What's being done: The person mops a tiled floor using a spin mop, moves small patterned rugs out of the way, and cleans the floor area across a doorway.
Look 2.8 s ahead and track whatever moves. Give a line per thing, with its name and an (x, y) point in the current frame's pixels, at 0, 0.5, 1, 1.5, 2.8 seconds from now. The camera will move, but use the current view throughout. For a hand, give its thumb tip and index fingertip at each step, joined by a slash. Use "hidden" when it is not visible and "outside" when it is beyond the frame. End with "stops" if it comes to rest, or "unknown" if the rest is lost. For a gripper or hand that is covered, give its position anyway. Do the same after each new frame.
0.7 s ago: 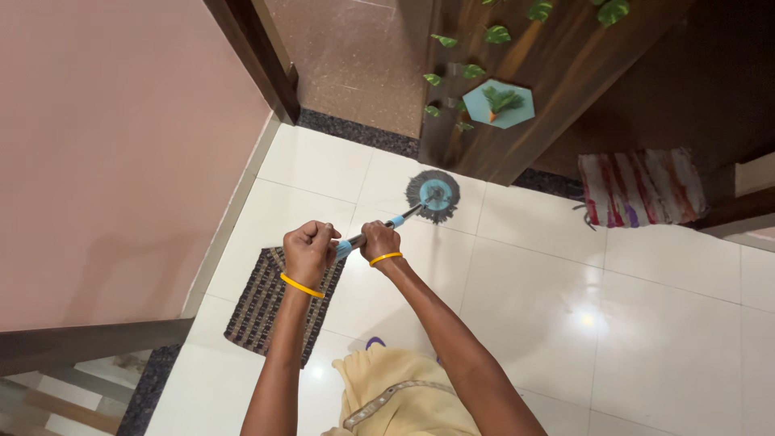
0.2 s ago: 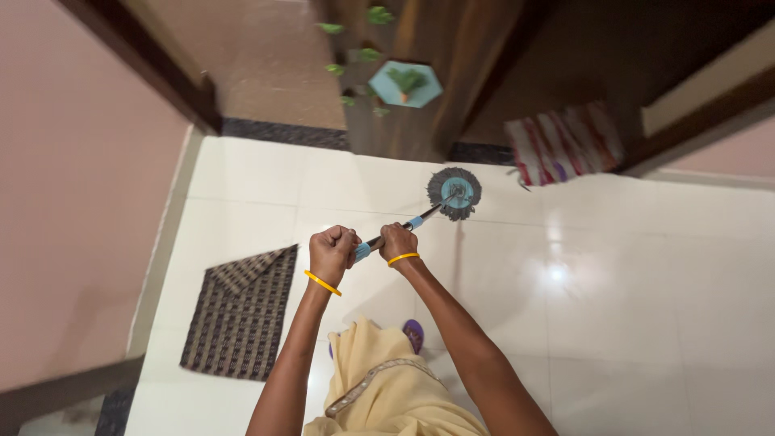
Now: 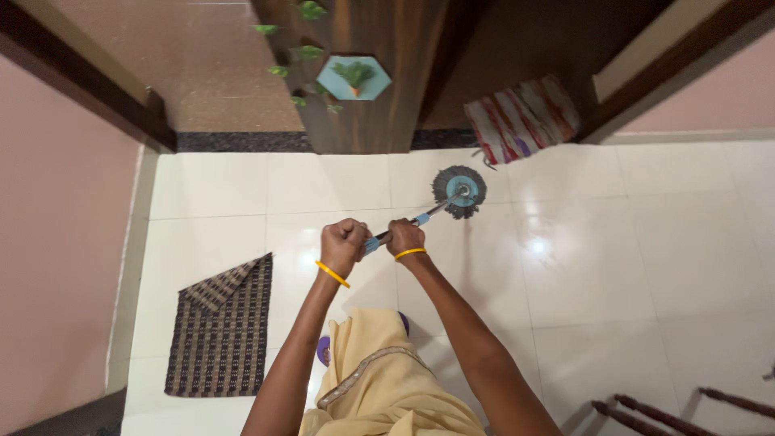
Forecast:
spin mop with blue and grey head: (440, 206) (532, 259) (444, 253) (269, 261) (192, 343)
left hand: (364, 226)/(368, 238) (466, 261)/(464, 274) (349, 263)/(356, 278) (145, 327)/(165, 339) outside/(0, 415)
right hand: (388, 237)/(392, 235) (470, 269)/(474, 270) (382, 272)/(386, 273) (243, 301)/(245, 299) (208, 342)/(215, 328)

